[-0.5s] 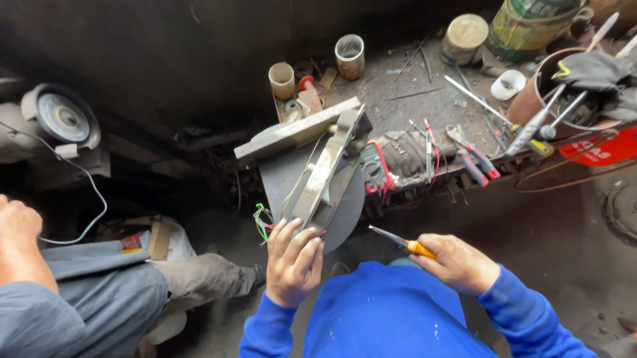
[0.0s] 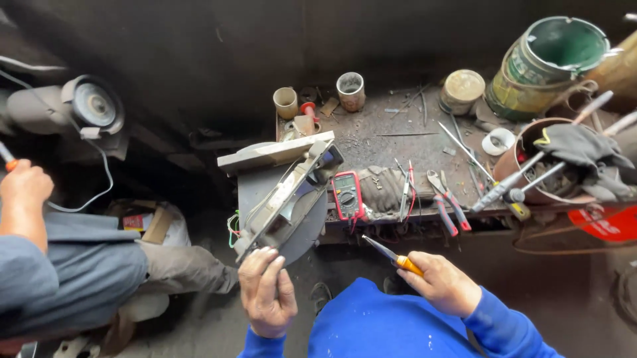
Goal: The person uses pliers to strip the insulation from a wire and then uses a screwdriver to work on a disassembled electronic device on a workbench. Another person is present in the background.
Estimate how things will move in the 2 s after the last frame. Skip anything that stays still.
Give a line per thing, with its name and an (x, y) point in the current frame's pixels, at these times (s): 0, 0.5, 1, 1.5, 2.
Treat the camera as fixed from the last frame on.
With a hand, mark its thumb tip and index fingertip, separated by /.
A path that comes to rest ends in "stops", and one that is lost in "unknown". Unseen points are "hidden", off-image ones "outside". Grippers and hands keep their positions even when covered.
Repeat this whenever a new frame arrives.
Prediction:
orange-handled needle-nose pliers: (400, 261) (432, 264) (416, 273) (389, 281) (357, 292)
left hand: (280, 272)/(282, 260) (348, 303)/(348, 302) (348, 324)/(349, 352) (325, 334)/outside (284, 332)/outside
right hand: (399, 272)/(419, 277) (435, 276)/(457, 278) (422, 285)/(441, 284) (395, 294)/(415, 293) (362, 303)/(381, 305)

